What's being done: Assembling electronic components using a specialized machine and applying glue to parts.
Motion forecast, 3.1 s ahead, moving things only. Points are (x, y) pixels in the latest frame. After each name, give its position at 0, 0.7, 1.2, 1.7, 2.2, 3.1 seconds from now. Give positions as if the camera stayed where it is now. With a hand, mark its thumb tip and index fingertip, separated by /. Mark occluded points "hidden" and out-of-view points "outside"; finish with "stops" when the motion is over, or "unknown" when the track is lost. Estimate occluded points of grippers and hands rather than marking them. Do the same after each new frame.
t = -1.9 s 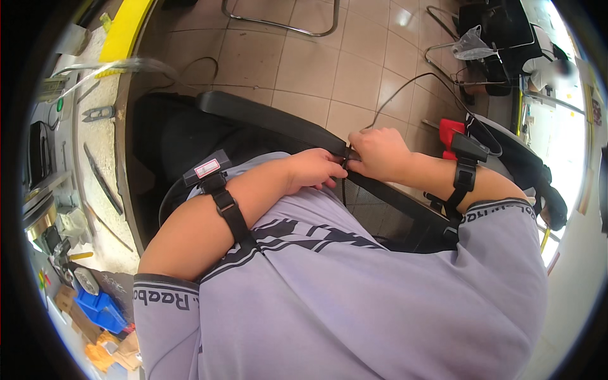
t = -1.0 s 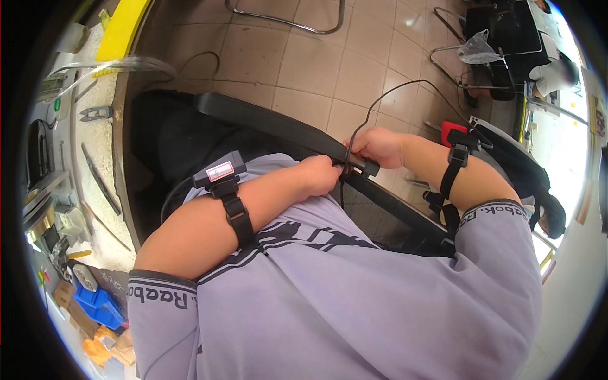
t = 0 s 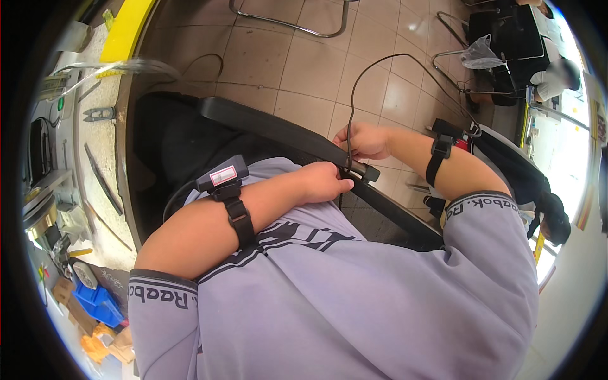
thin black cable: (371, 66) (391, 75) (400, 81) (410, 92) (396, 88) (389, 84)
left hand: (351, 184)/(339, 189) (346, 184)/(337, 192) (339, 191)/(335, 188) (349, 171)/(354, 167) (344, 177)/(348, 169) (343, 175)/(340, 167)
right hand: (338, 151)/(333, 155) (361, 156)/(372, 159) (370, 156)/(373, 159) (371, 155)/(375, 157) (371, 163)/(378, 164) (369, 160)/(377, 162)

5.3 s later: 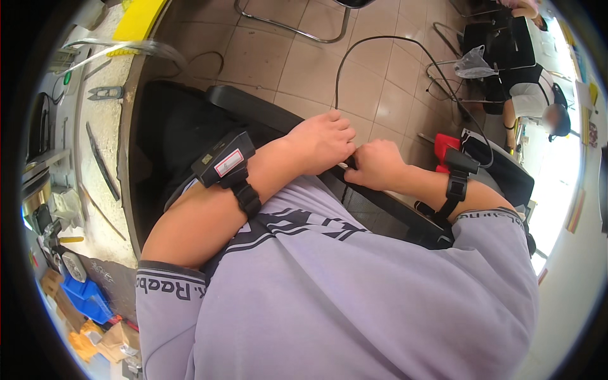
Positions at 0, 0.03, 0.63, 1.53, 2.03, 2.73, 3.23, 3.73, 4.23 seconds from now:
left hand: (331, 153)/(339, 150) (331, 153)/(339, 149) (323, 152)/(337, 133) unknown
right hand: (352, 175)/(367, 171) (351, 175)/(367, 171) (355, 107)/(370, 111) (50, 171)/(60, 139) unknown

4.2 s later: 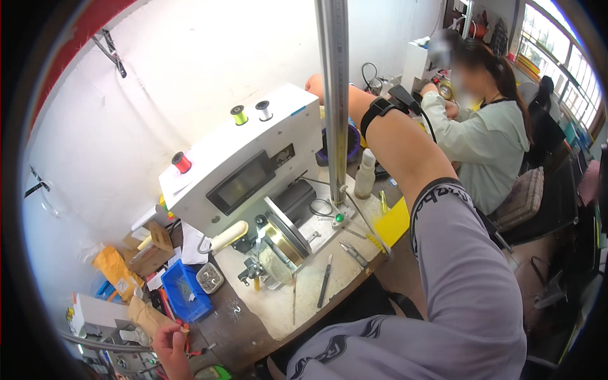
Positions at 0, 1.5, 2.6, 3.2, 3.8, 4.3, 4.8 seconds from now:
left hand: (176, 330)/(177, 328) (176, 308)/(183, 302) (234, 361)/(231, 357) outside (173, 334)/(175, 329) outside/(200, 360) outside
right hand: (302, 100)/(310, 100) (430, 188)/(431, 176) (415, 323)/(414, 320) (398, 313)/(399, 310) (375, 317)/(378, 312) (362, 307)/(364, 304) (427, 338)/(422, 304)

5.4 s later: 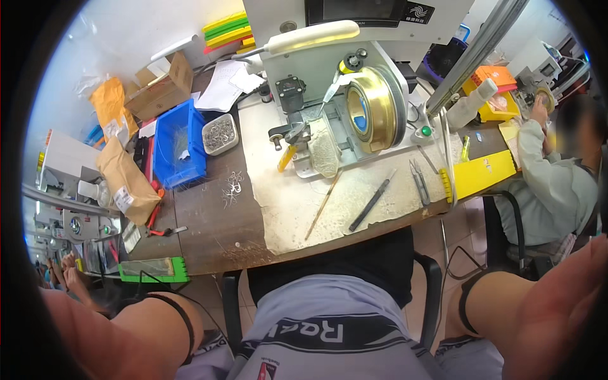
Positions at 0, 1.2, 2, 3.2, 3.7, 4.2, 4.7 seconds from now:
gray metal thread snips: (419, 182) (419, 182) (419, 182) (419, 182) (419, 182) (419, 182) (423, 171)
left hand: (128, 355)/(92, 262) (66, 221)/(79, 206) (162, 129)/(176, 118) (385, 275)/(395, 267) (253, 144)/(252, 130) (264, 140)/(266, 125) (286, 130)/(289, 118)
right hand: (555, 317)/(563, 288) (372, 270)/(369, 264) (270, 291)/(260, 276) (306, 277)/(302, 279) (352, 201)/(353, 201) (397, 180)/(401, 176) (422, 180)/(427, 181)

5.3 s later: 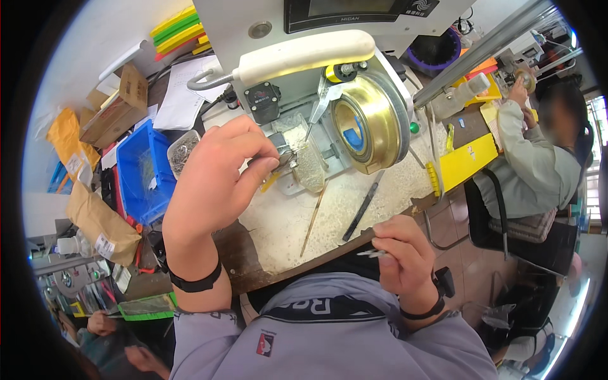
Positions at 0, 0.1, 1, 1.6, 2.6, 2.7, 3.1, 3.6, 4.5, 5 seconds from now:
gray metal thread snips: (376, 253) (372, 251) (330, 183) (314, 176) (406, 180) (403, 178) stops
left hand: (265, 164)/(267, 159) (265, 165)/(266, 160) (289, 174)/(277, 172) (285, 186)/(281, 177) (103, 166)/(106, 164) (113, 166)/(113, 160) (141, 159)/(142, 149) (267, 166)/(274, 165) (287, 156)/(282, 148) (292, 151)/(286, 150)
right hand: (383, 248)/(381, 239) (373, 248)/(367, 239) (311, 190)/(326, 159) (309, 189)/(320, 167) (406, 182)/(419, 167) (399, 182)/(411, 165) (368, 208)/(370, 204) (311, 138)/(303, 140) (303, 138)/(301, 146) (302, 140)/(298, 149)

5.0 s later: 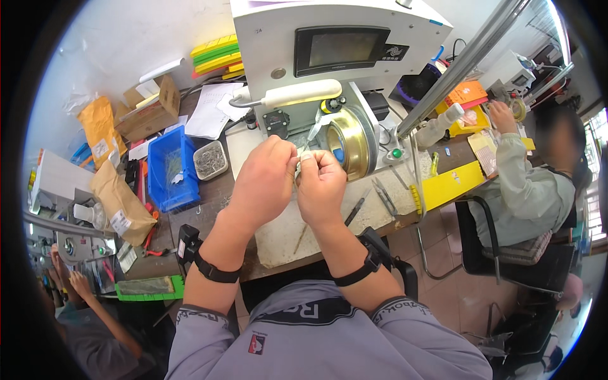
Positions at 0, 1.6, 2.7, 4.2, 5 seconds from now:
small white glue bottle: (455, 112) (454, 114) (377, 199) (371, 194) (482, 178)
small metal hook with thin line: (299, 160) hidden (326, 188) (327, 187) (322, 188)
left hand: (295, 161)/(290, 159) (311, 199)/(313, 197) (320, 202)/(320, 197) (322, 202)/(322, 197) (312, 202)/(315, 200)
right hand: (303, 155)/(300, 162) (446, 118)/(455, 117) (401, 227)/(404, 204) (397, 217)/(395, 201) (492, 185)/(489, 179)

